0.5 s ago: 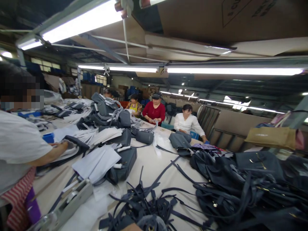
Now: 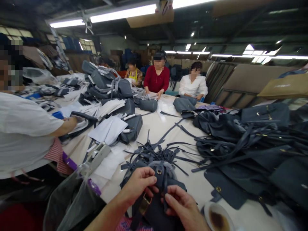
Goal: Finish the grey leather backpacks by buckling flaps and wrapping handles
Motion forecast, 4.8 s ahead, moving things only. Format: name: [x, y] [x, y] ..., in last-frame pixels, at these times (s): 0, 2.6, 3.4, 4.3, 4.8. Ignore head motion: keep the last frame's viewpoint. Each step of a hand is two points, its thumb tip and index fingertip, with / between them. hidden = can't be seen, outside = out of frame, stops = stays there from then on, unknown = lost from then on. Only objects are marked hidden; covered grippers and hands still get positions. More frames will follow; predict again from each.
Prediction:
grey leather backpack: [153, 202] [140, 184] [151, 191] [154, 196] [154, 194]
left hand: [158, 182]/[155, 182] [165, 195]/[163, 187] [159, 187]/[162, 191] [167, 184]/[168, 188] [169, 180]/[172, 184]
right hand: [164, 196]/[163, 197] [168, 187]/[169, 182] [171, 182]/[174, 177] [163, 188]/[171, 179] [177, 195]/[174, 192]

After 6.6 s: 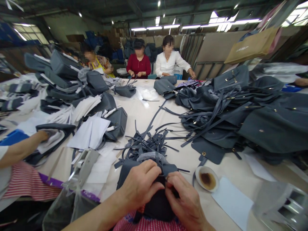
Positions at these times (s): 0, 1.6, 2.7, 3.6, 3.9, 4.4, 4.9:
grey leather backpack: [148, 187] [159, 175] hidden [156, 179] [140, 181] [138, 184] [138, 183]
white tissue paper sheet: [232, 201] [232, 201] [231, 195] [191, 183] [162, 169] [142, 195] [146, 188]
left hand: [160, 177]/[161, 179] [160, 171]/[159, 171] unknown
right hand: [171, 185]/[168, 192] [203, 184]/[208, 176] [232, 196]/[231, 196] [194, 181]/[194, 183] [162, 175]/[163, 170] [156, 172]/[154, 170] [157, 166]/[153, 164]

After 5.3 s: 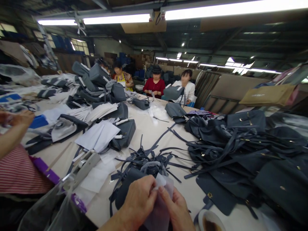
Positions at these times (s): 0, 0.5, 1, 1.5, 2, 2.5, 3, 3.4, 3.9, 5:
grey leather backpack: [140, 196] [141, 200] [142, 201] [141, 205] [145, 207] [143, 207] [145, 212] [142, 209] [146, 210] hidden
white tissue paper sheet: [160, 202] [158, 196] [156, 199] [157, 200] [161, 207] [158, 206] [153, 210] [154, 208] [162, 201] hidden
left hand: [153, 190]/[155, 194] [162, 191]/[162, 191] [164, 194]/[167, 199] [161, 188]/[170, 193] [154, 192]/[157, 187] [164, 197]/[163, 200] [162, 193]/[157, 191] [161, 192]/[157, 195] [161, 192]/[158, 187] unknown
right hand: [161, 186]/[155, 183] [163, 187]/[158, 185] [163, 195]/[156, 190] [161, 200]/[162, 189] [165, 202]/[164, 203] [162, 202]/[162, 202] [161, 188]/[160, 195] [159, 189]/[159, 195] [163, 187]/[163, 189] [219, 205]/[213, 196]

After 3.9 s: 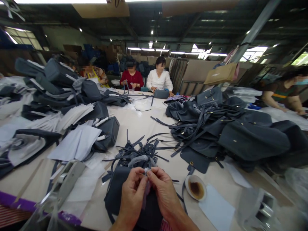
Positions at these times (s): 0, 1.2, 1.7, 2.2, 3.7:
grey leather backpack: [135, 198] hidden hidden [141, 186] [136, 193]
white tissue paper sheet: [146, 184] hidden hidden [147, 179] [140, 188]
small piece of clear tape: hidden hidden hidden [230, 224] [143, 170]
right hand: [147, 171]/[148, 174] [195, 169]/[190, 163] unknown

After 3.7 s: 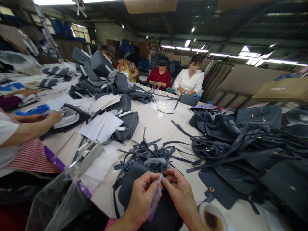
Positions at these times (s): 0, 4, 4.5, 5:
grey leather backpack: [147, 196] [154, 110] stops
grey leather backpack: hidden [261, 154] [156, 173] [162, 184]
right hand: [160, 177]/[163, 178] [270, 163]/[264, 157] [170, 186]/[167, 179] [166, 203]/[166, 213]

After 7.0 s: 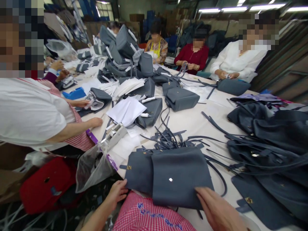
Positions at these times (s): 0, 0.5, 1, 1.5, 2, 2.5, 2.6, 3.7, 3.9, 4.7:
grey leather backpack: [176, 176] [175, 176] [169, 166] [170, 186] [181, 193] [177, 199] [174, 197] [172, 196] [170, 194] [172, 193]
left hand: [128, 178]/[124, 182] [131, 176]/[129, 176] [150, 127]/[153, 127] [162, 158]/[167, 158] [163, 221]/[190, 223] [221, 204]/[217, 201] [216, 198]/[208, 198] [210, 191]/[208, 199] [207, 188]/[206, 196] [196, 171]/[205, 175]

